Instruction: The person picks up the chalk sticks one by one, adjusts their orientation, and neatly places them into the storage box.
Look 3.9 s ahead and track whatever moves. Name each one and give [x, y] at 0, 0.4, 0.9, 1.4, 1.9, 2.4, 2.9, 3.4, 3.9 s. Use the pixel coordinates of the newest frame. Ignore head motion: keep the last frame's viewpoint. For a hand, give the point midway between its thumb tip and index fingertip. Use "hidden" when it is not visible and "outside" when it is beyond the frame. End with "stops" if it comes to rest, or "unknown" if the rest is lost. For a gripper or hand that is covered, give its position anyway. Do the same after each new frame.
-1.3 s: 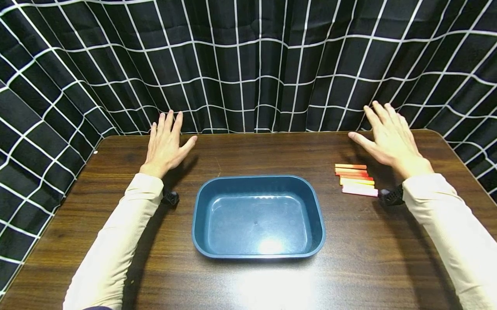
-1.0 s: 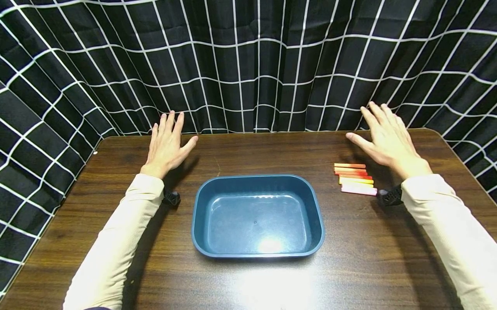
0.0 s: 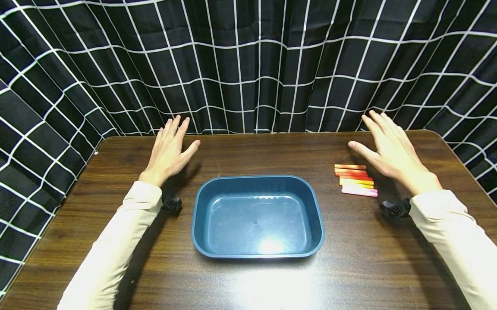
left hand: [209, 133] [210, 136] [210, 139] [214, 145] [214, 151] [217, 157] [220, 164] [223, 172] [228, 178]
right hand: [357, 132] [360, 132] [361, 138] [360, 144] [361, 152] [360, 159] [356, 169] [350, 180] [349, 189]

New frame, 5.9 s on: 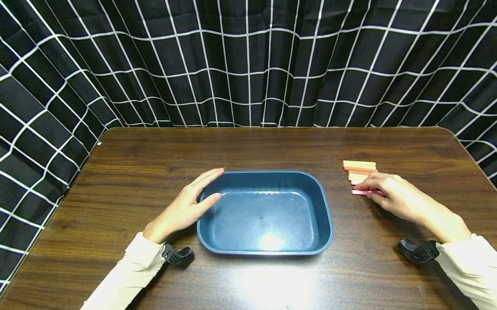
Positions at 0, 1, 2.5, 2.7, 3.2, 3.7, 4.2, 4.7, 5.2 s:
pink chalk stick: [368, 193] [360, 190] [331, 182] [327, 183] [312, 186] [294, 191] [277, 197] [264, 202] [255, 203]
right hand: [360, 190] [354, 184] [332, 175] [328, 175] [316, 177] [296, 182] [281, 187] [271, 192] [261, 193]

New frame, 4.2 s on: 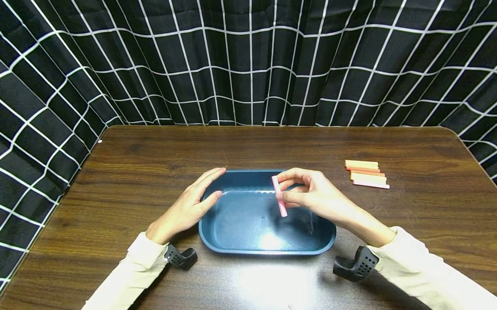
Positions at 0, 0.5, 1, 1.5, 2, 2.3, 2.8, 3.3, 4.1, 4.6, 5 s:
pink chalk stick: [280, 196] [267, 201] [257, 203] [247, 207] [241, 207] [238, 209] [233, 209] [224, 215] stops
right hand: [284, 187] [273, 191] [263, 192] [254, 196] [250, 197] [248, 198] [244, 197] [242, 199] [243, 201] [249, 197] [258, 194]

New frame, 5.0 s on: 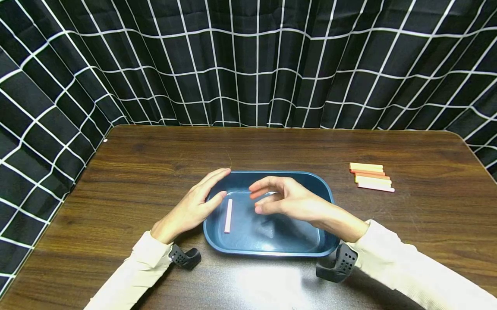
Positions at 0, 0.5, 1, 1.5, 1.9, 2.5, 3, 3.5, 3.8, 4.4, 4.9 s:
right hand: [263, 195] [281, 186] [299, 177] [315, 171] [332, 168] [345, 171] [356, 174] [368, 177] [369, 179] [370, 186] [369, 187]

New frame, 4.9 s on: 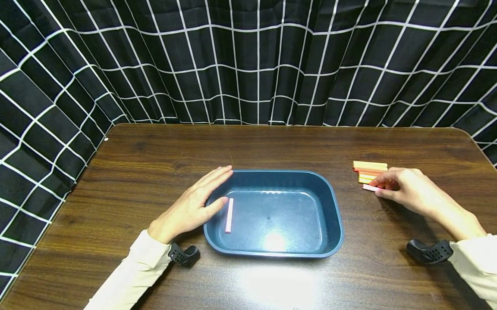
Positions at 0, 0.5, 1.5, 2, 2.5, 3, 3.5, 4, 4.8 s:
pink chalk stick: [380, 190] [379, 192] [371, 188] [363, 183] [358, 179] [346, 177] [329, 180] [307, 187] [273, 203]
right hand: [373, 186] [373, 188] [366, 183] [358, 174] [353, 171] [346, 168] [329, 171] [310, 176] [279, 190]

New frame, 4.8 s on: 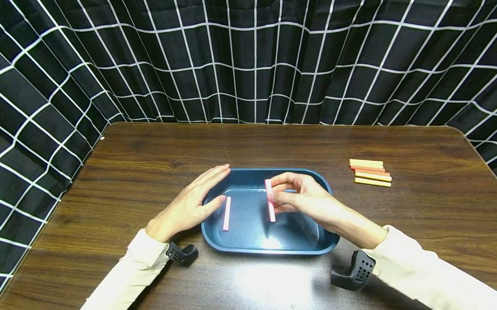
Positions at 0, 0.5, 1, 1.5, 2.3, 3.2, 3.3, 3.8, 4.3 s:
pink chalk stick: [270, 201] [257, 205] [248, 209] [243, 213] [232, 214] stops
right hand: [276, 189] [265, 195] [257, 197] [254, 202] [251, 202] [274, 195] [278, 194] [297, 181] [318, 170]

